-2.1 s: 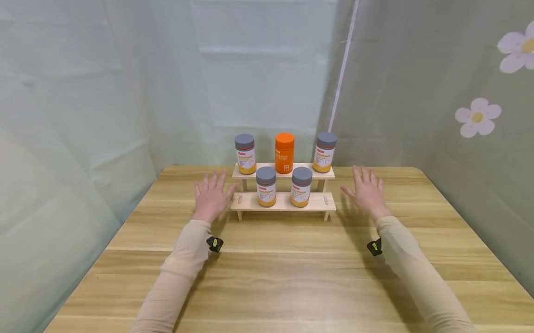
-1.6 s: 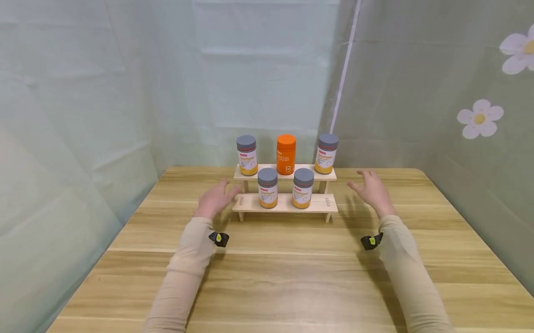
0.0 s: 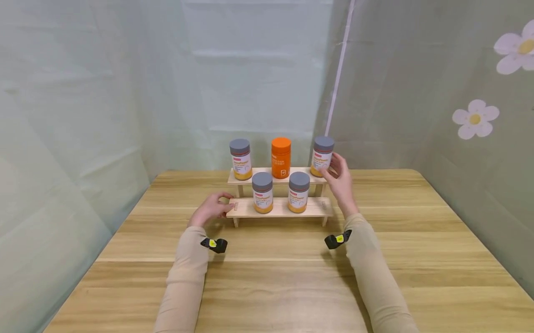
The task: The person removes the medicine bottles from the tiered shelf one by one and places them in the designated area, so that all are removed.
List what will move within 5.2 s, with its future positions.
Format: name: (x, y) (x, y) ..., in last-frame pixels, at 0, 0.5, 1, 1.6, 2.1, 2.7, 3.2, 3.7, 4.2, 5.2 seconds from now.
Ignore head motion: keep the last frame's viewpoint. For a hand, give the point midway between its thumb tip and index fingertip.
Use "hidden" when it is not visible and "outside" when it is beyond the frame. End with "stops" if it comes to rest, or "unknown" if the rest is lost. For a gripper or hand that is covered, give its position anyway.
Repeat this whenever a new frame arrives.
white and yellow medicine bottle with gray cap: (321, 156) (321, 157) (323, 157) (332, 155) (348, 155) (357, 162) (356, 170) (354, 178) (351, 185) (353, 187)
right hand: (318, 160) (315, 161) (318, 161) (327, 159) (343, 160) (352, 166) (352, 173) (348, 181) (344, 187) (345, 189)

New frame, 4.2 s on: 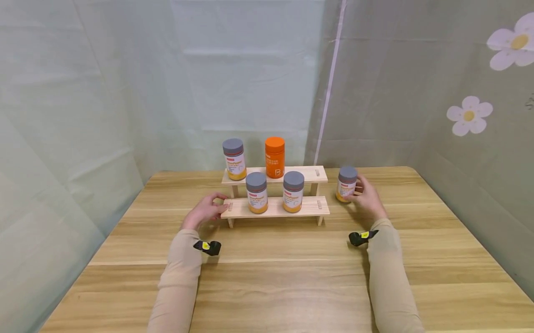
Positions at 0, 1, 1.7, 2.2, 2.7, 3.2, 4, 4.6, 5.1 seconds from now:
right hand: (339, 186) (341, 188) (343, 173) (343, 170) (338, 164) (329, 162) (326, 160) (312, 162) (305, 160)

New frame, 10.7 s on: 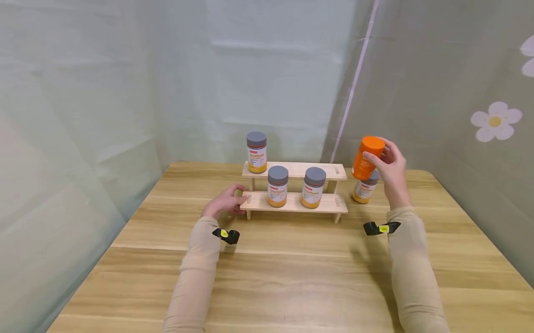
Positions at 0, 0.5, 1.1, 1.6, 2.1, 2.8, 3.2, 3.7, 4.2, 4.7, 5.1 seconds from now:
orange medicine bottle: (368, 158) (378, 161) (397, 161) (402, 171) (397, 178) (393, 184) stops
right hand: (361, 145) (372, 148) (392, 147) (397, 157) (393, 166) (388, 172) (387, 172) (389, 173) (389, 173) (389, 173) (394, 168)

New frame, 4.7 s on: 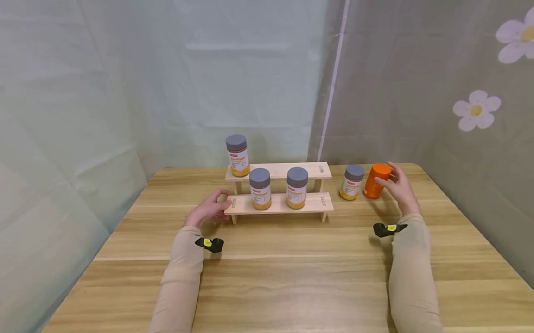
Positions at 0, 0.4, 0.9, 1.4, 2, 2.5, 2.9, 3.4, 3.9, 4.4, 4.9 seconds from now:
right hand: (374, 169) (378, 163) (379, 156) (378, 155) (364, 153) (352, 154) (346, 155) (342, 154) (329, 143) (315, 144) (303, 141)

